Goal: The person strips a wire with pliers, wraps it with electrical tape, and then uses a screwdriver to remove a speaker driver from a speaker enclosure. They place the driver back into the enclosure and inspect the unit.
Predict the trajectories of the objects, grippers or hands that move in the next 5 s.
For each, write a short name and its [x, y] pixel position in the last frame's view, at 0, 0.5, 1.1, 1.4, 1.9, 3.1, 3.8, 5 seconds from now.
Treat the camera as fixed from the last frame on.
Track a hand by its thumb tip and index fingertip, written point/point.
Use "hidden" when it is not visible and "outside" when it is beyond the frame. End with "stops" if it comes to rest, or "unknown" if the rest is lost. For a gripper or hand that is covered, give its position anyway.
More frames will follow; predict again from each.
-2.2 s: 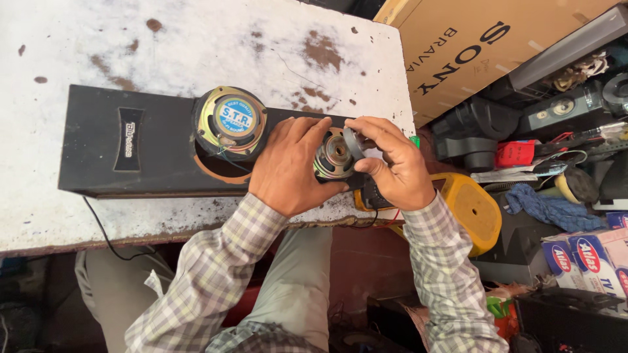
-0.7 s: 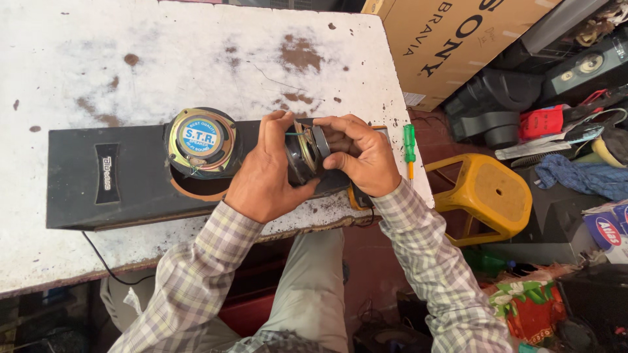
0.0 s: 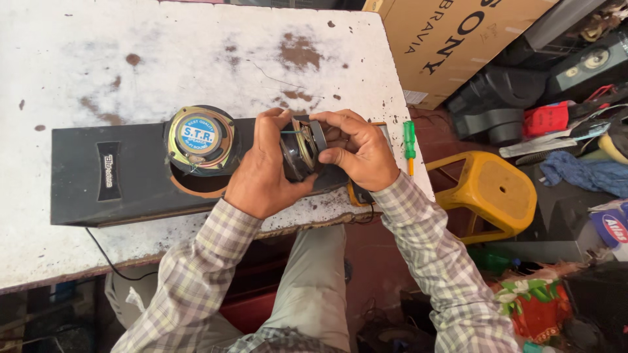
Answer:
speaker driver with bare magnet: [302, 148] [304, 147] [306, 145] [307, 145] [305, 123] [323, 136] [319, 136] [304, 147]
left hand: [315, 177]/[283, 112] [312, 176]/[284, 111] [314, 176]/[287, 112] [317, 178]/[289, 112] [303, 152]/[288, 104] [283, 158]/[284, 137] [296, 172]/[289, 169] [297, 177]/[302, 112]
right hand: [318, 157]/[314, 118] [320, 159]/[313, 119] [323, 157]/[316, 117] [321, 156]/[317, 114] [321, 158]/[317, 129] [345, 156]/[346, 143] [328, 166]/[340, 144] [320, 175]/[319, 152]

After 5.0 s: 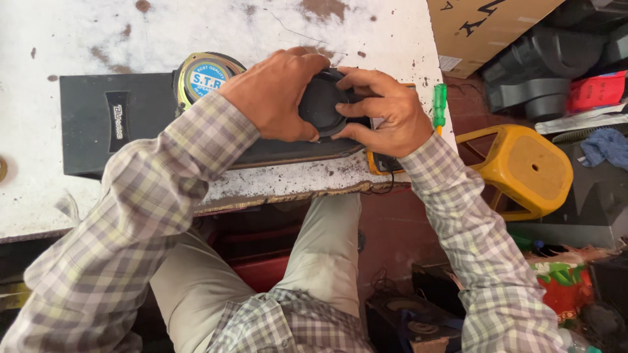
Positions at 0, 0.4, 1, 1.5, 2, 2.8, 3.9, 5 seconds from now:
black speaker enclosure: [231, 132] [231, 132] [231, 132] [231, 132] [225, 116] [206, 118] [194, 123] [194, 123]
speaker driver with bare magnet: [324, 102] [326, 107] [322, 108] [320, 113] [289, 111] stops
speaker driver with blue S.T.R. label: [208, 82] [208, 82] [208, 82] [208, 82] [208, 82] [211, 87] [212, 106] [205, 91]
left hand: [314, 137]/[323, 64] [310, 142]/[321, 75] [317, 151]/[310, 62] [321, 149]/[307, 66] [267, 137]/[262, 98] [200, 155]/[150, 83] [188, 103]/[192, 86] [193, 81]/[191, 60]
right hand: [339, 136]/[339, 109] [335, 149]/[337, 113] [344, 0]/outside outside/[312, 8] [331, 115]/[337, 74] [221, 98]/[210, 23] [253, 135]/[230, 114] [245, 104]/[247, 94]

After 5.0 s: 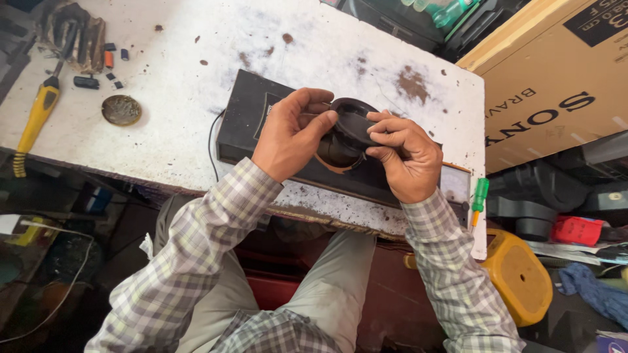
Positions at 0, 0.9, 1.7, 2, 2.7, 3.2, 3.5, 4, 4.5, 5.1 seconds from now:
speaker driver with blue S.T.R. label: [348, 127] [341, 139] [341, 140] [340, 136] [333, 139] [333, 145] [335, 145] [345, 146] [339, 138] [339, 138]
left hand: [333, 115]/[332, 99] [317, 139]/[314, 116] [320, 128]/[310, 114] [318, 132]/[316, 105] [314, 134]/[309, 116] [314, 147]/[311, 121] [328, 179]/[321, 119] [332, 170]/[345, 114] [332, 299]/[366, 205] [339, 213]/[342, 183]
right hand: [366, 147]/[374, 140] [347, 174]/[349, 166] [348, 174]/[344, 119] [388, 96]/[381, 85] [343, 63]/[346, 45] [378, 72]/[368, 69] [351, 175]/[366, 126] [343, 172]/[360, 129] [383, 173]/[412, 164] [485, 267]/[450, 199]

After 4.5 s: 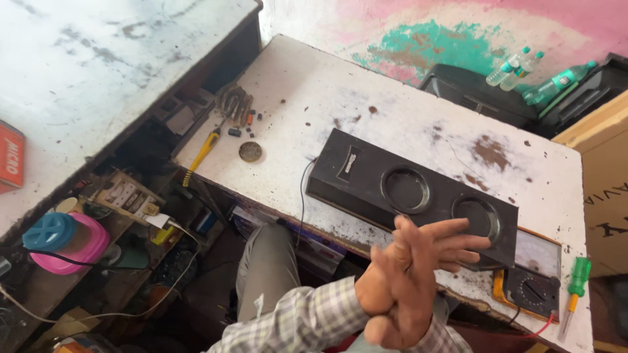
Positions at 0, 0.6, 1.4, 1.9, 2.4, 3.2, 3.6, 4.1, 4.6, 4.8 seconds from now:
black speaker enclosure: [412, 198] [412, 198] [412, 198] [405, 178] [406, 186] [406, 208] [417, 198] [435, 204] [406, 206] [406, 206]
thin black speaker cable: [302, 191] [302, 191] [302, 191] [302, 191] [302, 191] [317, 246] [340, 277] [368, 305] [401, 338] [389, 331]
left hand: [387, 306]/[426, 231] [404, 248]/[407, 218] [319, 209]/[298, 171] [341, 204]/[322, 140] [357, 252]/[338, 215] [324, 298]/[317, 277] [337, 269]/[340, 269] [374, 340]/[383, 337] outside/[397, 330] outside/[400, 333]
right hand: [453, 224]/[483, 217] [548, 307]/[514, 241] [445, 257]/[485, 241] [456, 193]/[484, 167] [402, 271]/[410, 252] [362, 308]/[370, 295] [436, 319]/[396, 287] [451, 321]/[416, 303] [380, 349]/[369, 342] [433, 342]/[429, 337]

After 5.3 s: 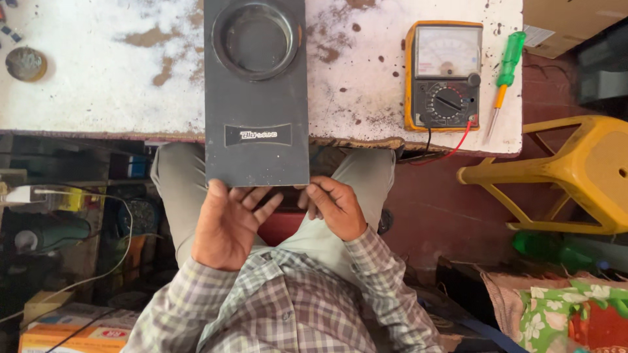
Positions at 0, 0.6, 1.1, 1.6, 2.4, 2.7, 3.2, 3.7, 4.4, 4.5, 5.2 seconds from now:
black speaker enclosure: [257, 64] [248, 64] [202, 56] [279, 38] [282, 34] [289, 50] [297, 87] [302, 75] [297, 78] [302, 76] [278, 62]
thin black speaker cable: [309, 184] [332, 170] [286, 174] [273, 167] [218, 137] [230, 127] [345, 180] [272, 160] [324, 171] [339, 170] [118, 178]
left hand: [221, 187]/[249, 167] [211, 172]/[237, 155] [115, 152]/[199, 140] [271, 157]/[272, 157] [261, 177]/[242, 138] [276, 152]/[274, 142] [295, 181]/[300, 165] [266, 155]/[275, 148] [284, 152]/[273, 145] [290, 152]/[280, 147] [259, 170]/[257, 140]
right hand: [311, 189]/[299, 186] [356, 159]/[357, 161] [308, 186]/[307, 185] [270, 235]/[275, 225] [357, 136]/[361, 130] [360, 137]/[369, 131] [330, 186]/[341, 177] [264, 233]/[259, 222] [353, 168]/[353, 165] [294, 173]/[296, 170] [292, 184]/[300, 181]

